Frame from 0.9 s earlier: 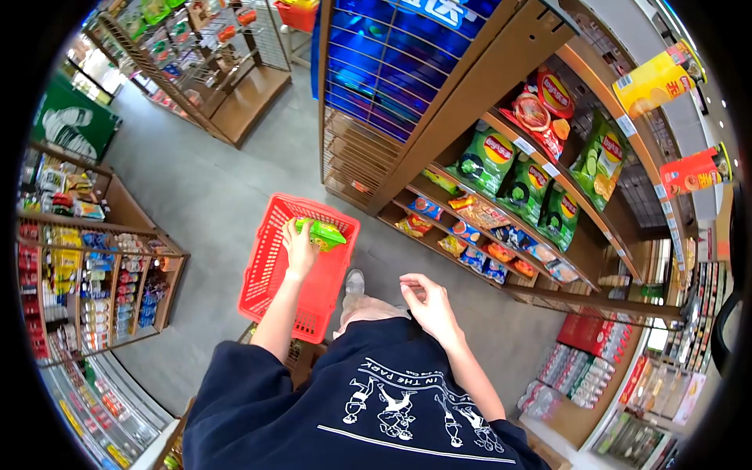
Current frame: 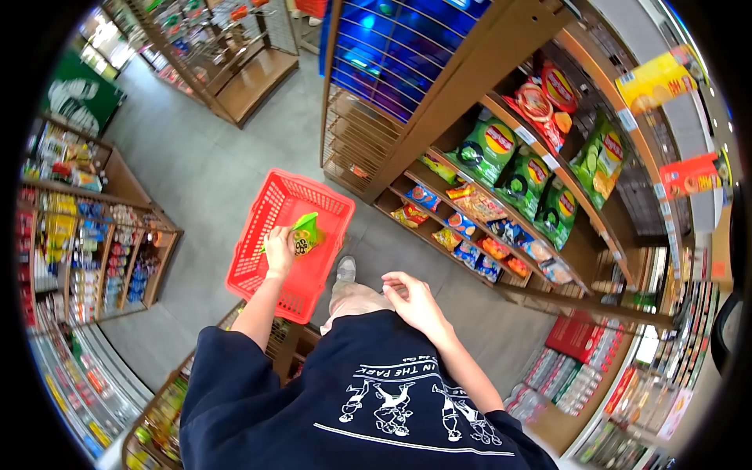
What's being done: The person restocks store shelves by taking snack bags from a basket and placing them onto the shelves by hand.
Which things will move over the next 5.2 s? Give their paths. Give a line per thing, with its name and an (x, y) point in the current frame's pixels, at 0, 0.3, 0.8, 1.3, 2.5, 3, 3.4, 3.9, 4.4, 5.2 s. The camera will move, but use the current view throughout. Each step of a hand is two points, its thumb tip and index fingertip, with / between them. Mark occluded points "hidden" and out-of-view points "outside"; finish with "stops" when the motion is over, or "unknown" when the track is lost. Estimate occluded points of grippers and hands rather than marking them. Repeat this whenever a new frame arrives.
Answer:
green onion rings snack bag: (305, 234) (314, 255) (440, 326) (511, 295) (456, 269) (448, 204) (436, 194) (416, 201) (437, 184) (448, 169)
left hand: (293, 234)/(293, 231) (285, 264)/(283, 267) (465, 332)/(459, 335) (524, 328)/(514, 284) (459, 294)/(456, 267) (447, 201)/(449, 176) (440, 191)/(435, 171) (422, 203)/(418, 189) (435, 205)/(436, 188) (457, 175)/(454, 165)
right hand: (387, 289)/(385, 279) (395, 316)/(396, 298) (466, 370)/(475, 319) (545, 336)/(544, 315) (493, 294)/(499, 264) (464, 218)/(479, 196) (450, 206)/(459, 195) (431, 221)/(439, 212) (456, 215)/(468, 209) (466, 182)/(475, 176)

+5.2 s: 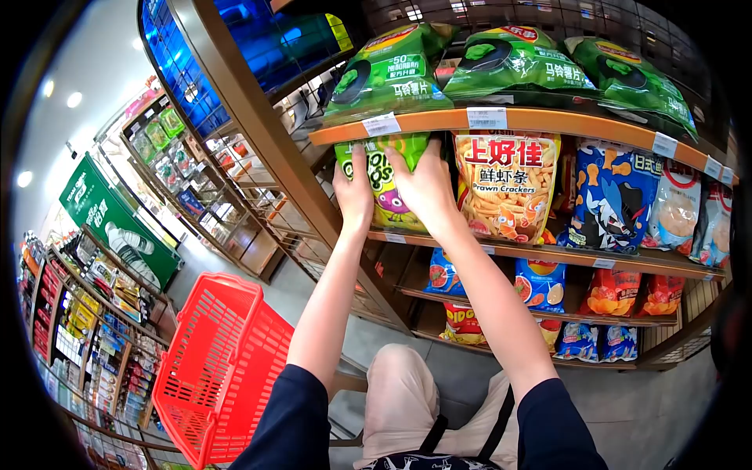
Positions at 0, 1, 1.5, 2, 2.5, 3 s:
left hand: (358, 147)/(360, 146) (370, 226)/(358, 214) (396, 265)/(394, 259) (469, 262)/(472, 268) (376, 48)/(404, 64) unknown
right hand: (389, 152)/(420, 143) (406, 232)/(415, 199) (442, 271)/(445, 259) (481, 243)/(500, 214) outside unknown

